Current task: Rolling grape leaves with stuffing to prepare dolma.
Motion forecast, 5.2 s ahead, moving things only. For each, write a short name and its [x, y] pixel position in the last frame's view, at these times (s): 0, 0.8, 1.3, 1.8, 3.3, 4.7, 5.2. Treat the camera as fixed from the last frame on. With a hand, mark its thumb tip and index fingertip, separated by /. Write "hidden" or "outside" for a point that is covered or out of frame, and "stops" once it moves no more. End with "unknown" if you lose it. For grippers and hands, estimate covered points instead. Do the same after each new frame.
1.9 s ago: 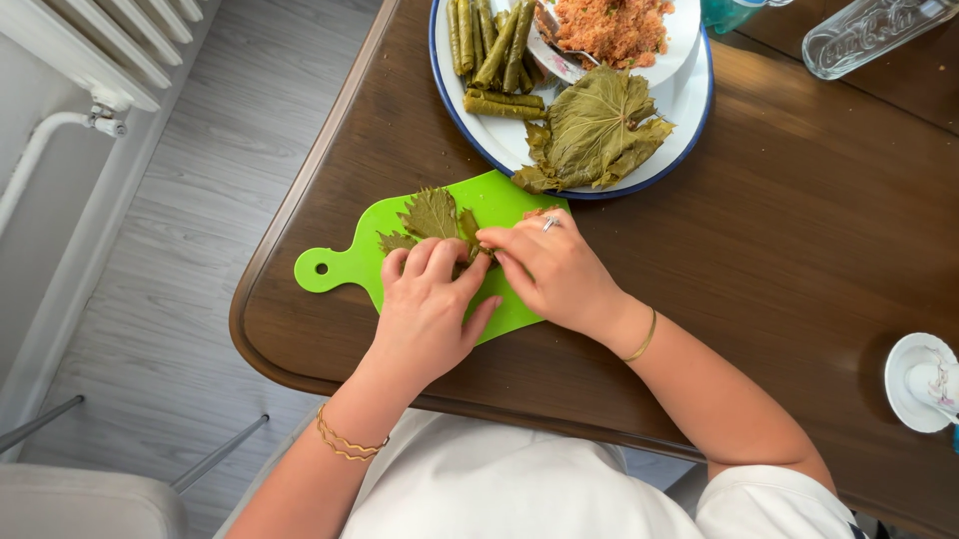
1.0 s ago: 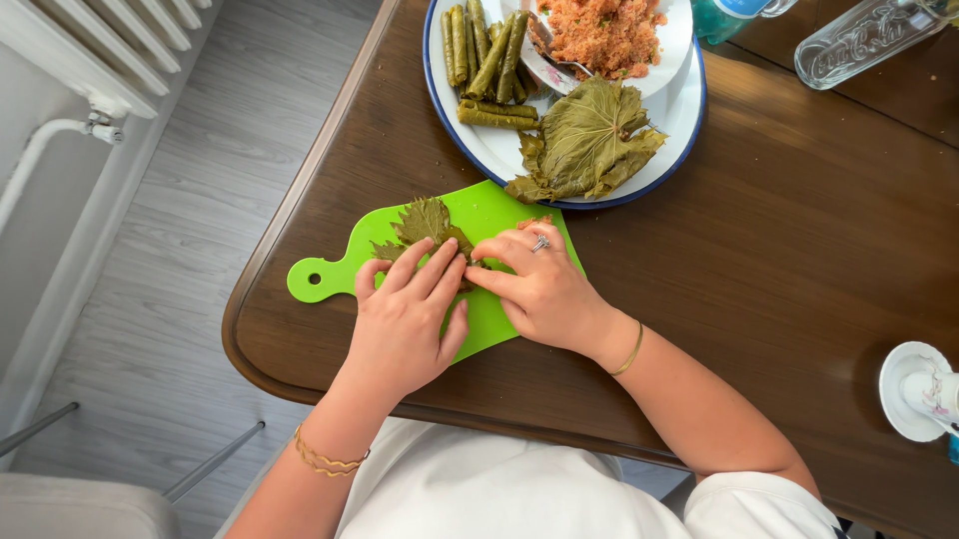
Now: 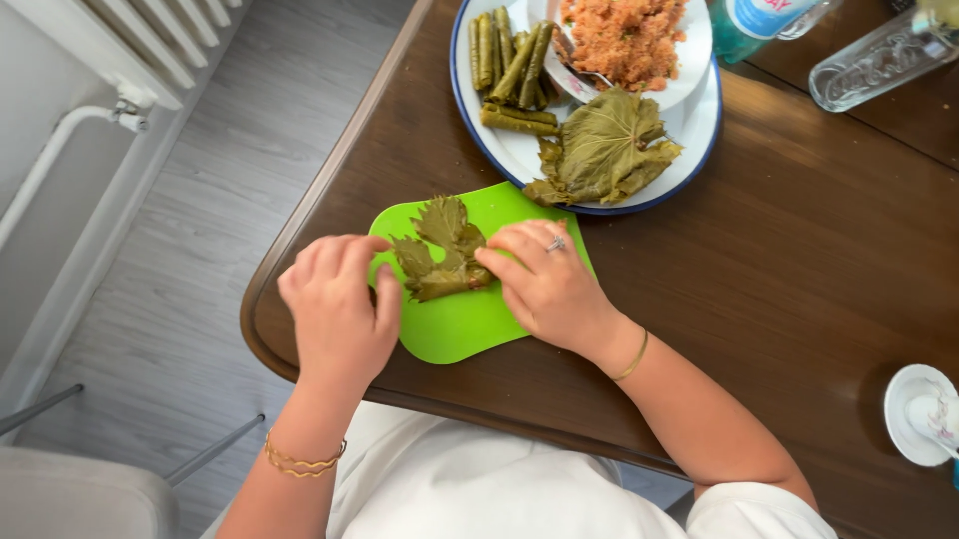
stuffed grape leaf: [444, 258] [447, 242] [455, 233] [461, 237] [456, 239] stops
left hand: [389, 269]/[386, 247] [435, 261]/[422, 263] [446, 261]/[452, 228] [447, 266]/[448, 218] [458, 284]/[452, 277] [465, 290]/[455, 269] [451, 302]/[465, 268]
right hand: [504, 275]/[480, 246] [475, 306]/[448, 276] [488, 303]/[462, 277] [499, 288]/[471, 263] [491, 269]/[486, 261] [483, 277]/[479, 271] [485, 281]/[480, 268]

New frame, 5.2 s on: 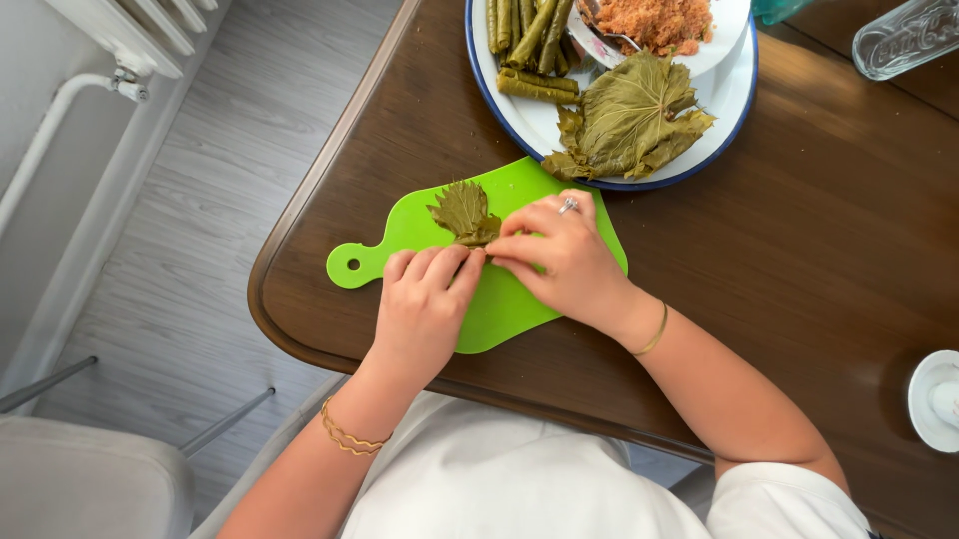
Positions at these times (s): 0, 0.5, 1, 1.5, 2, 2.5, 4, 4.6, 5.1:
left hand: [461, 282]/[477, 247] [464, 275]/[474, 247] [473, 258]/[475, 250] [473, 260]/[476, 251] [470, 246]/[470, 241] [471, 251]/[473, 237] [467, 239]/[465, 231] [461, 234]/[463, 224] [454, 234]/[445, 218]
right hand: [497, 262]/[492, 248] [491, 261]/[488, 249] [492, 264]/[492, 250] [489, 257]/[495, 247] [497, 257]/[494, 245] [492, 243]/[487, 232] [492, 250]/[480, 232] [486, 233]/[483, 223] [489, 221]/[480, 217]

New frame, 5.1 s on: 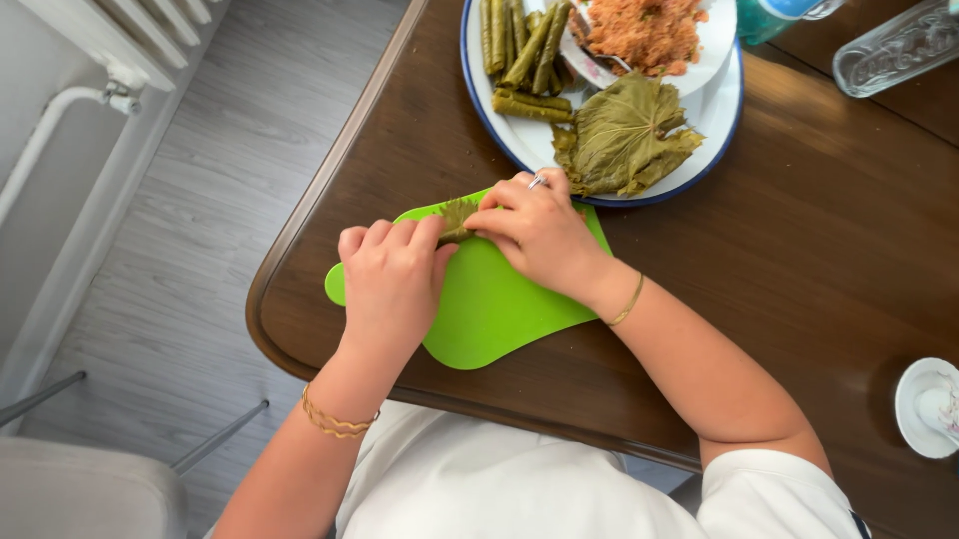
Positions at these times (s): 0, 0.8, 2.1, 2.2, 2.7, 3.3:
stuffed grape leaf: [457, 225] [452, 219] [448, 208] [447, 208] [471, 211] [489, 184]
left hand: [448, 250]/[439, 234] [440, 229]/[443, 227] [435, 221]/[443, 204] [437, 224]/[440, 201] [458, 212]/[460, 202] [453, 208]/[445, 176]
right hand: [482, 237]/[473, 233] [476, 234]/[469, 229] [467, 210]/[450, 197] [464, 210]/[448, 194] [482, 221]/[480, 200] [509, 193]/[503, 178]

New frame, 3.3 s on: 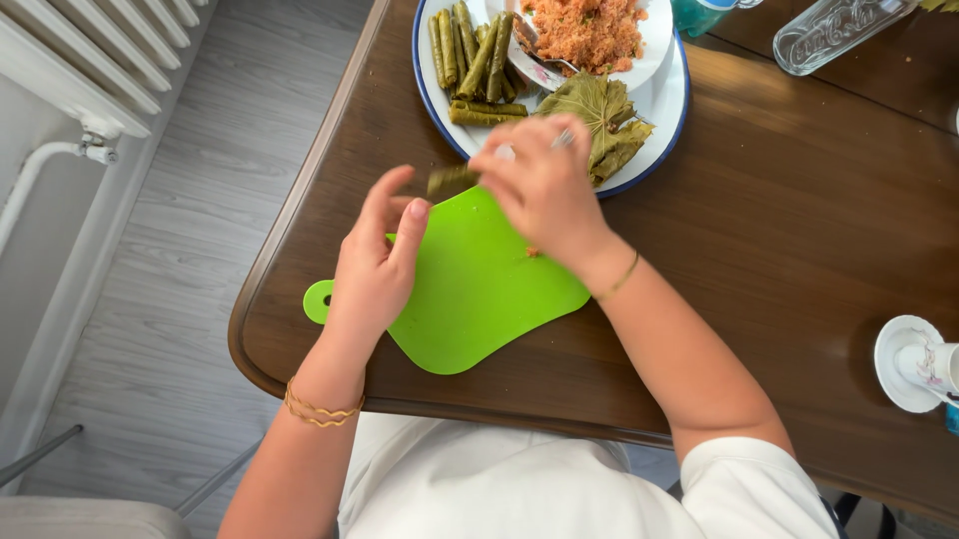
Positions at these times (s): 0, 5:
right hand: [478, 186]/[470, 171] [564, 201]/[580, 148]

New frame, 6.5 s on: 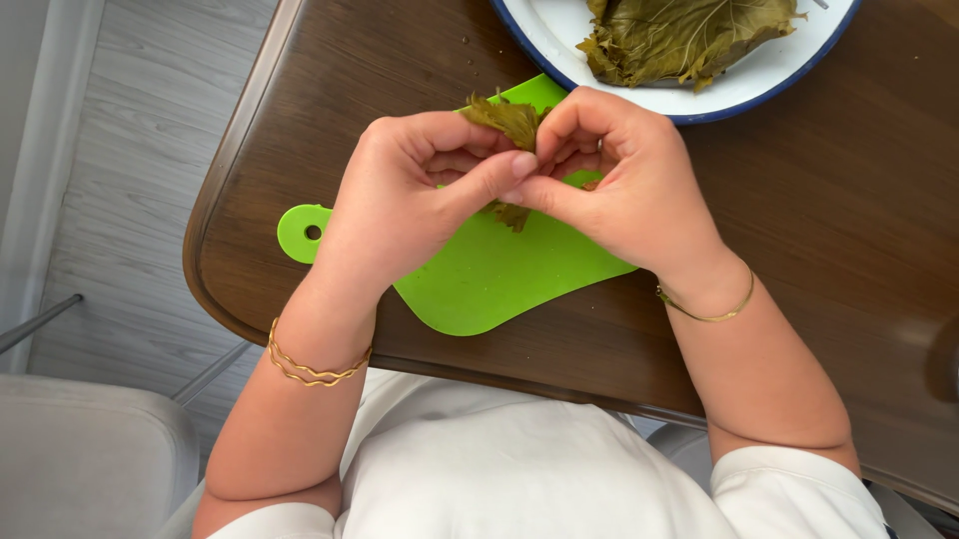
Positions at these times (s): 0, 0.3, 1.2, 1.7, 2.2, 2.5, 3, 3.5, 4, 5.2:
small dark grape leaf: [509, 138] [504, 148] [503, 123] [504, 101] [490, 103] [476, 111] [489, 118] [490, 136] stops
large pale veined grape leaf: [521, 132] [521, 140] [546, 112] [564, 99] [559, 92] [544, 117] [590, 133] [641, 84] stops
left hand: [518, 161]/[519, 149] [506, 157]/[508, 150] [502, 135]/[490, 147] [489, 130]/[464, 116] [492, 173]/[506, 117] [443, 170]/[472, 108] [460, 155]/[476, 93] [455, 157]/[475, 87] stops
right hand: [511, 189]/[538, 163] [513, 191]/[536, 163] [545, 131]/[554, 137] [544, 143]/[599, 134] [544, 154]/[546, 127] [550, 173]/[538, 114] [621, 116]/[607, 68] [717, 73]/[687, 18] [716, 66]/[699, 15] [732, 59]/[699, 22]

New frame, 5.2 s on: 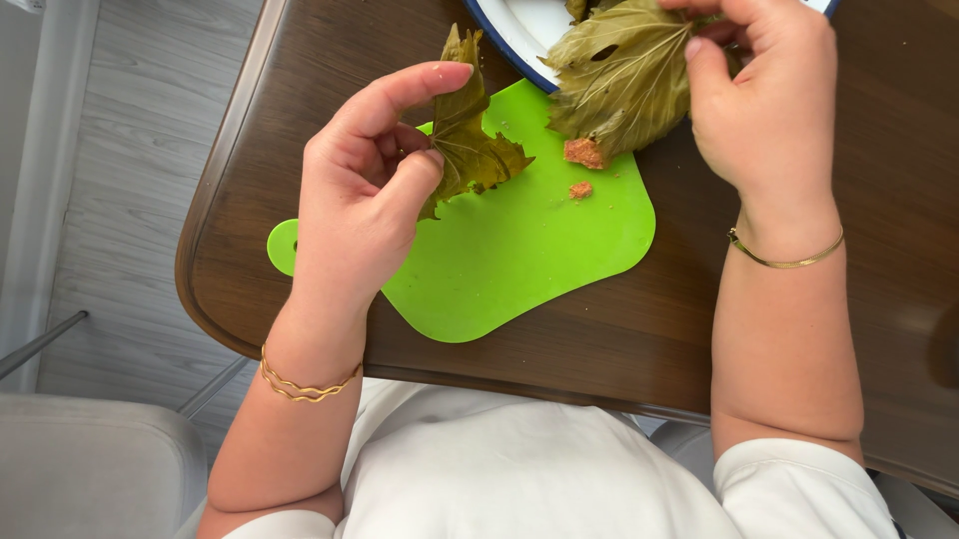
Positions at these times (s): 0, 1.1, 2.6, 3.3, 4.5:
small dark grape leaf: [468, 141] [512, 164] [525, 146] [500, 144] [484, 230]
large pale veined grape leaf: [626, 75] [711, 47] stops
left hand: [432, 156]/[451, 86] [494, 154]/[483, 95] [488, 185]/[481, 156] [505, 209]/[489, 108] [429, 264]/[456, 224]
right hand: [715, 48]/[679, 12] [525, 176]/[536, 126] [587, 83]/[584, 81] [540, 188]/[553, 91] [546, 233]/[534, 239]

